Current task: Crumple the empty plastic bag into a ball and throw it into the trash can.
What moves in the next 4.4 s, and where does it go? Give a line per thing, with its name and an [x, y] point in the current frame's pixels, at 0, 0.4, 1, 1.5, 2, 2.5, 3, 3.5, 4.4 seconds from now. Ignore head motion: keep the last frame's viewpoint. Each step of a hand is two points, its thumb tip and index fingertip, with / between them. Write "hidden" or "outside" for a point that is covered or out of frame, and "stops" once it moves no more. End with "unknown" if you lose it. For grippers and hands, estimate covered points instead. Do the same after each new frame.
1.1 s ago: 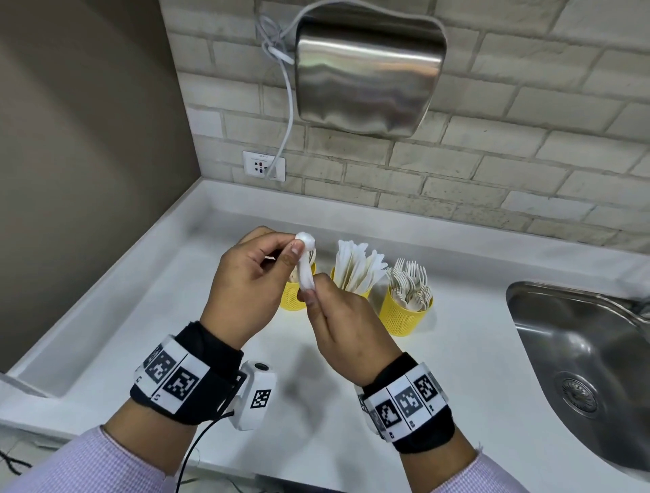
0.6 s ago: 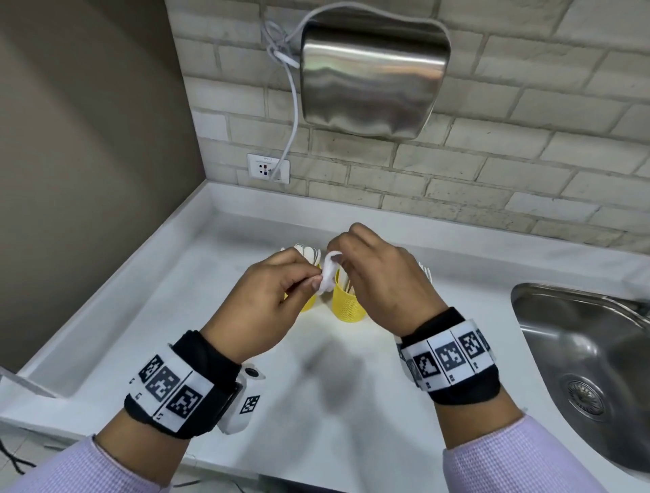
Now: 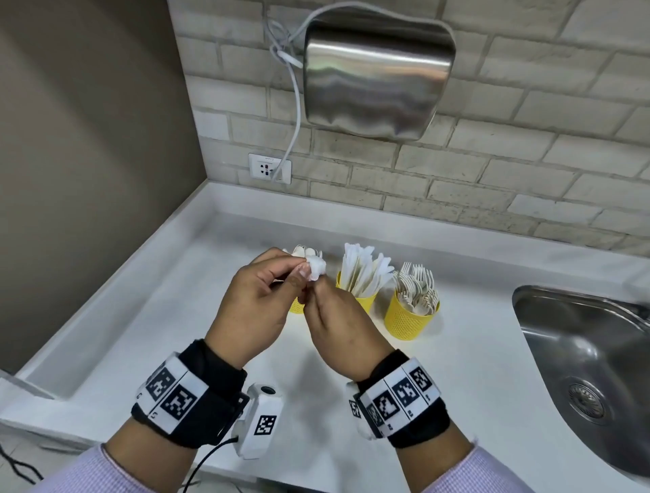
white plastic bag: [315, 267] [308, 266] [337, 272] [349, 283] [351, 282] [353, 280] [364, 267] [354, 273] hidden
left hand: [303, 268]/[316, 271] [294, 256]/[304, 258] [325, 277]/[333, 293] [341, 294]/[344, 302] [346, 290]/[342, 282] [349, 281]/[358, 269] [359, 272]/[363, 255] [353, 265]/[357, 258] [337, 310]/[340, 313]
right hand: [305, 292]/[302, 295] [318, 285]/[332, 303] [337, 254]/[331, 280] [358, 285]/[340, 291] [347, 268]/[338, 285] [361, 272]/[353, 273] [371, 238]/[341, 248] [363, 255]/[332, 255] [343, 282]/[325, 301]

